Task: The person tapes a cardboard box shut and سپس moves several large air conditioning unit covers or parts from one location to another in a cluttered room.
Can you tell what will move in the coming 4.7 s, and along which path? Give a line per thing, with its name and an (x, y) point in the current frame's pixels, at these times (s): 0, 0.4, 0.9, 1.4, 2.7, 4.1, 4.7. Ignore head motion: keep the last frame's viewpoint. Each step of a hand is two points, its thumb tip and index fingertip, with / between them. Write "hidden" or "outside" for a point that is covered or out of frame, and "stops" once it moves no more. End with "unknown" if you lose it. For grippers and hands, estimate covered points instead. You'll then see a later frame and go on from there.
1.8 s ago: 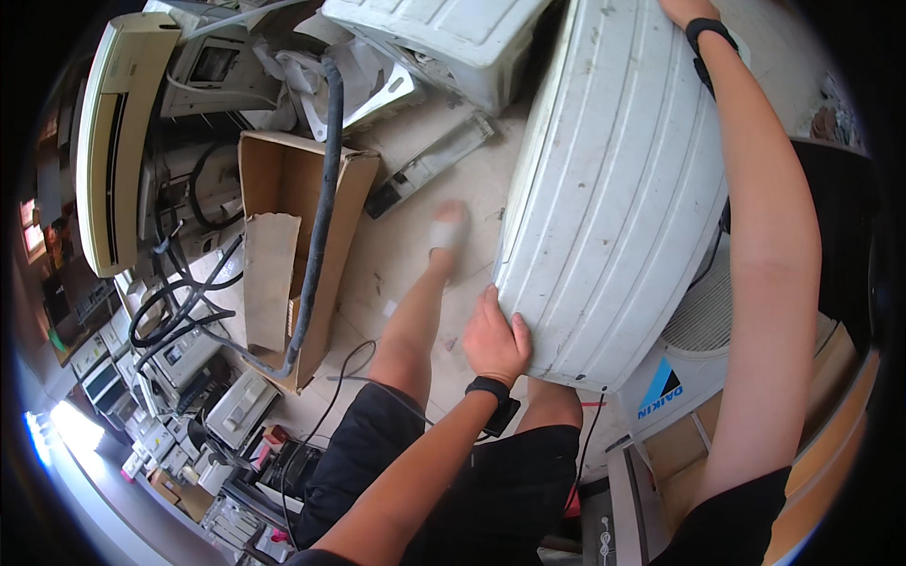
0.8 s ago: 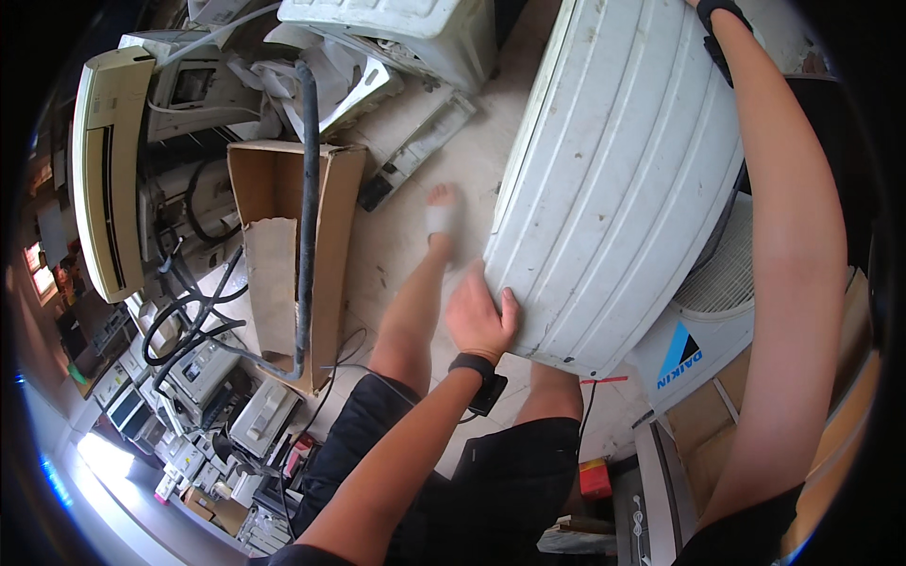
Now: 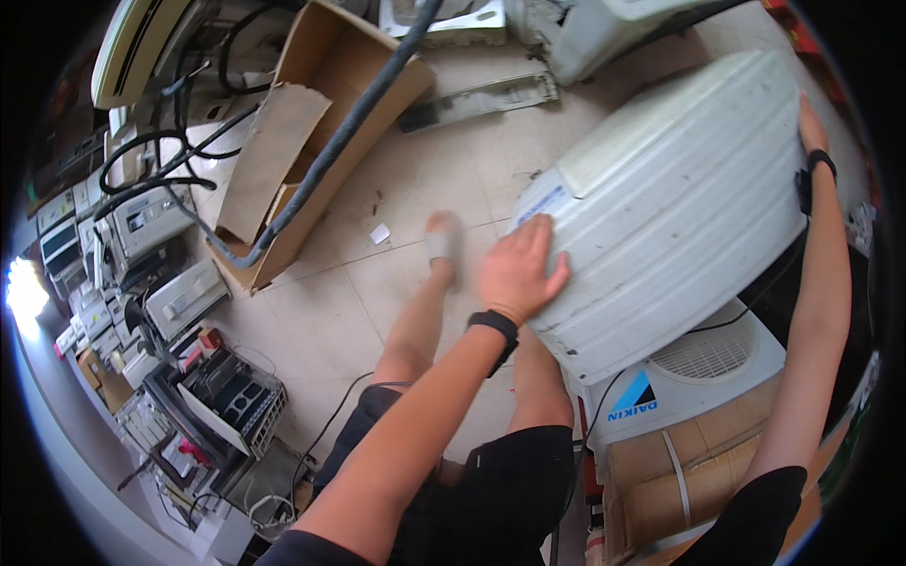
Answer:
white Daikin outdoor air conditioner unit: (665, 219) (673, 211) (665, 213) (659, 225) (663, 234) (657, 245) (657, 247)
left hand: (560, 253)/(544, 219) (573, 252)/(556, 218) (515, 254)/(508, 235) (534, 304)/(544, 302) (524, 296)/(539, 305) (507, 308)/(523, 313) (507, 308)/(522, 313)
right hand: (799, 85)/(798, 96) (809, 97)/(811, 112) (799, 78)/(800, 93) (822, 90)/(820, 100) (832, 135)/(827, 149) (833, 145)/(827, 154) (839, 152)/(834, 162)

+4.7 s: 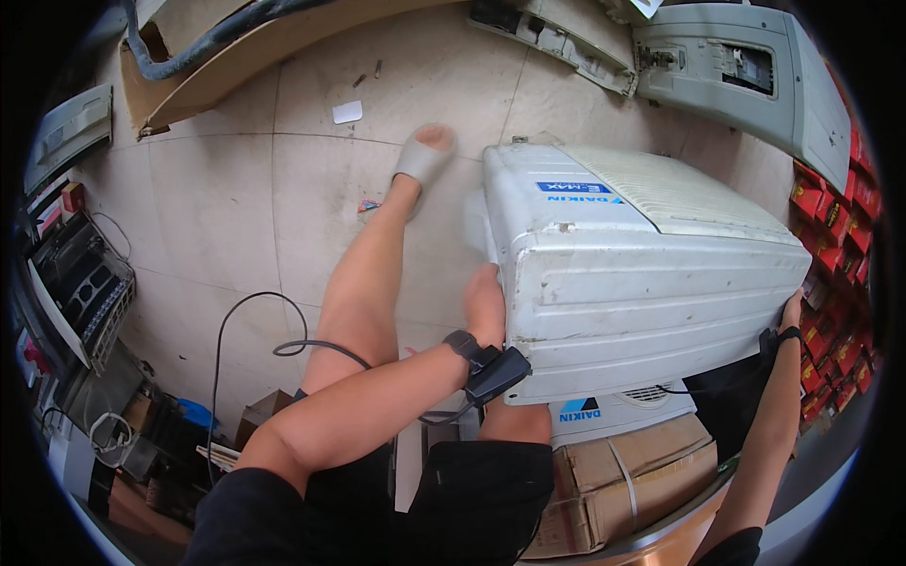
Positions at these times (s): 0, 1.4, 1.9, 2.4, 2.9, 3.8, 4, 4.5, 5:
white Daikin outdoor air conditioner unit: (644, 272) (639, 269) (637, 271) (649, 261) (639, 255) (637, 241) (638, 248) stops
left hand: (492, 269)/(501, 279) (502, 271)/(521, 278) (477, 284)/(495, 286) (450, 246)/(465, 250) (421, 243)/(438, 244) (452, 151)/(471, 168) (471, 127)/(482, 149) (477, 150)/(470, 172) (441, 150)/(455, 167)
right hand: (801, 287)/(788, 288) (792, 271)/(781, 275) (778, 268)/(762, 263) (761, 257)/(743, 250) (744, 255)/(724, 250) (735, 302)/(712, 295) (721, 318)/(702, 309) (716, 327)/(698, 327) (721, 331)/(702, 331)

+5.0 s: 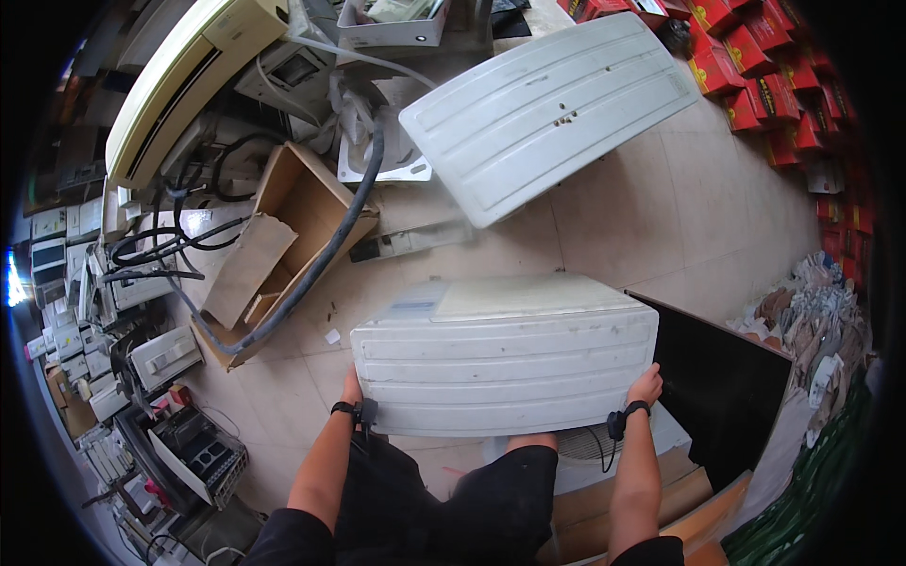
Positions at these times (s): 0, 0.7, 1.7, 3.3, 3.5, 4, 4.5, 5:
white Daikin outdoor air conditioner unit: (505, 358) (505, 348) (493, 347) (486, 336) (484, 339) (480, 337) (476, 355) (480, 355)
left hand: (356, 360)/(374, 360) (363, 333)/(378, 331) (359, 337)/(378, 339) (342, 361)/(354, 370) (338, 363)/(350, 372) (334, 361)/(343, 366) (326, 353)/(334, 357) (331, 342)/(349, 341)
right hand: (657, 363)/(650, 369) (652, 351)/(640, 352) (662, 340)/(649, 345) (654, 319)/(646, 325) (655, 324)/(648, 330) (653, 316)/(646, 326) (647, 355)/(639, 362) (650, 357)/(642, 363)

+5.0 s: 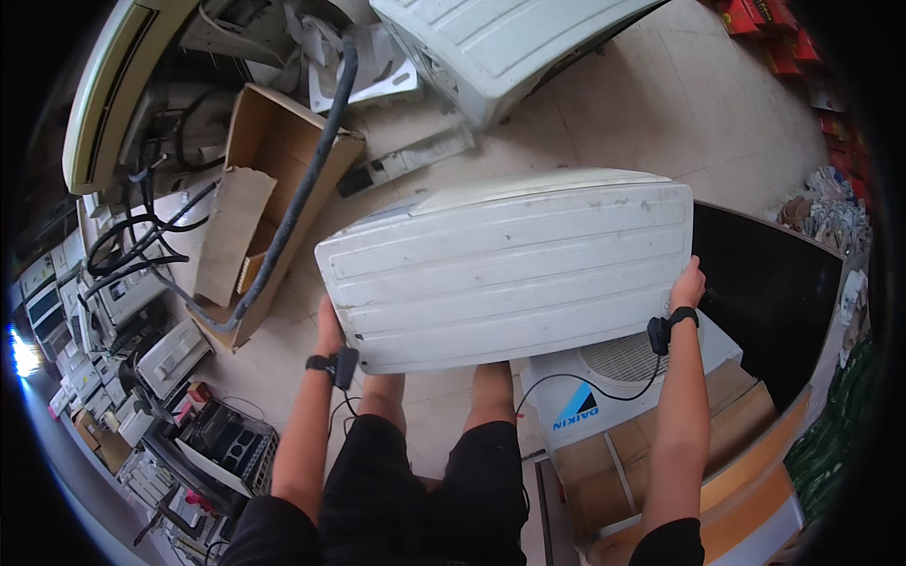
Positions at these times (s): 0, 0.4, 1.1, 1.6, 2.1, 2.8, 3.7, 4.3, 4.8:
white Daikin outdoor air conditioner unit: (510, 272) (511, 275) (507, 251) (510, 271) (504, 283) (484, 298) (482, 319) stops
left hand: (332, 290)/(353, 285) (355, 282)/(367, 279) (373, 289)/(378, 283) (388, 324)/(390, 315) (384, 357)/(391, 353) (369, 379)/(368, 370) (342, 374)/(340, 373) (338, 370)/(339, 367) (325, 361)/(329, 361)
right hand: (697, 256)/(686, 265) (704, 255)/(693, 261) (716, 234)/(701, 232) (719, 213)/(708, 212) (711, 190)/(701, 193) (706, 221)/(696, 221) (669, 265)/(669, 268) (673, 261)/(667, 269) (664, 286)/(655, 293)

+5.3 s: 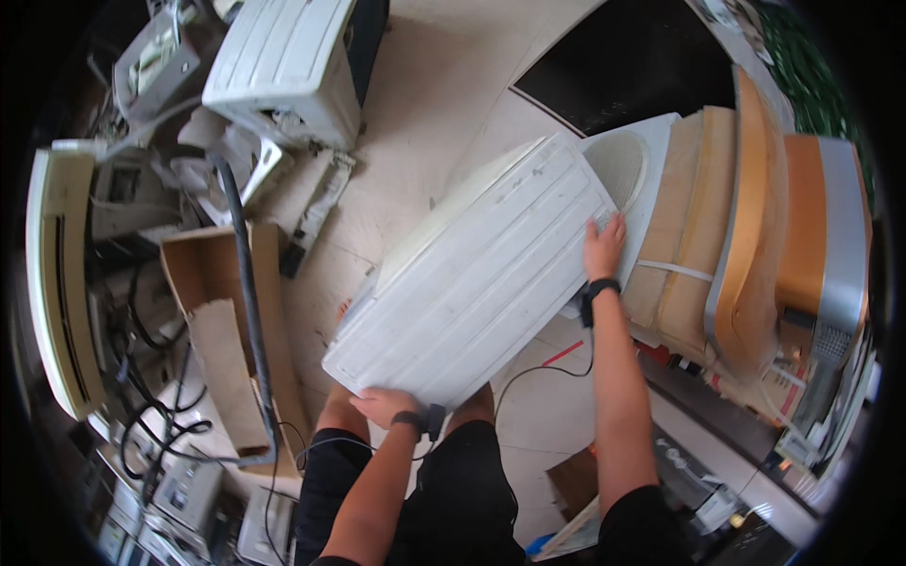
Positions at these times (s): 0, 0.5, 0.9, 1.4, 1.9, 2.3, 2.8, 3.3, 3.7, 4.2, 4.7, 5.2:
white Daikin outdoor air conditioner unit: (467, 276) (458, 268) (460, 263) (479, 264) (517, 244) (524, 239) (540, 227) (546, 224) (544, 223) (546, 222) (546, 237) (544, 215)
left hand: (360, 391)/(360, 393) (288, 341)/(296, 329) (303, 335)/(311, 327) (335, 345)/(340, 341) (396, 317)/(392, 326) (406, 320)/(403, 330) (429, 310)/(425, 320) (437, 310)/(434, 320) (437, 311)/(433, 318) (476, 236)/(482, 225) (602, 122)/(574, 123) (586, 109)/(566, 103)
right hand: (588, 223)/(611, 214) (426, 409)/(411, 402) (417, 408)/(414, 398) (433, 406)/(442, 403) (490, 386)/(476, 382) (507, 384)/(490, 378) (529, 370)/(508, 367) (537, 366)/(520, 364) (535, 368)/(522, 368) (525, 363)/(509, 363) (521, 377)/(517, 389) (532, 369)/(515, 388)

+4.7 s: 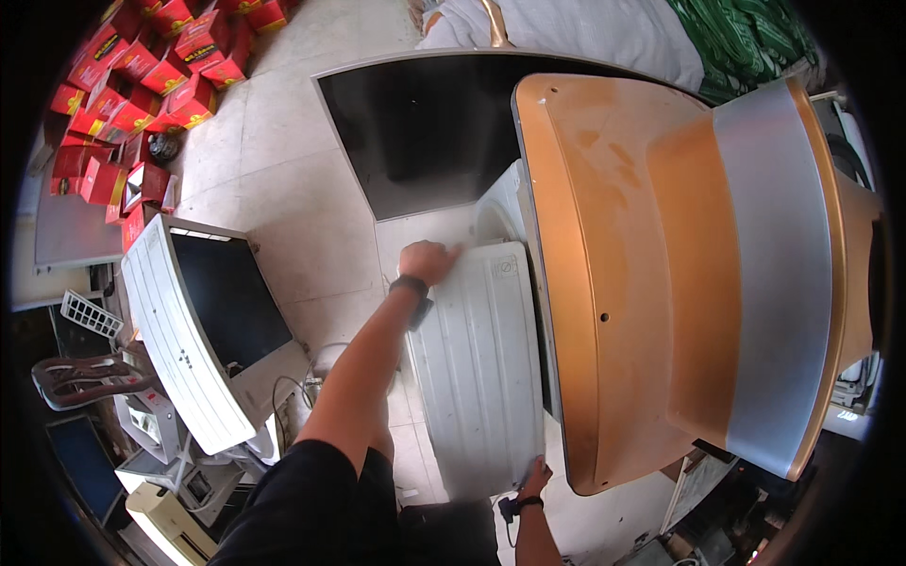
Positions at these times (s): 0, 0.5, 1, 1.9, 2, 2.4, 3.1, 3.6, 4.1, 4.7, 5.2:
white Daikin outdoor air conditioner unit: (477, 368) (460, 363) (456, 365) (441, 375) (430, 370) (424, 351) (436, 314) (449, 307) (455, 304) (449, 289) (449, 289)
left hand: (449, 247)/(429, 261) (422, 257)/(405, 257) (414, 273)/(392, 248) (377, 281)/(361, 261) (367, 286)/(339, 268) (377, 275)/(346, 256) (395, 223)/(361, 200) (397, 219)/(356, 202) (399, 218)/(356, 202) (360, 433)/(368, 428) (343, 562)/(338, 550)
right hand: (533, 456)/(540, 457) (531, 457)/(533, 464) (525, 467)/(513, 469) (522, 467)/(506, 470) (516, 468)/(498, 469) (494, 468)/(484, 461) (492, 440)/(474, 438) (507, 426)/(493, 428) (519, 428)/(502, 427) (510, 405)/(496, 411) (571, 461)/(569, 458)

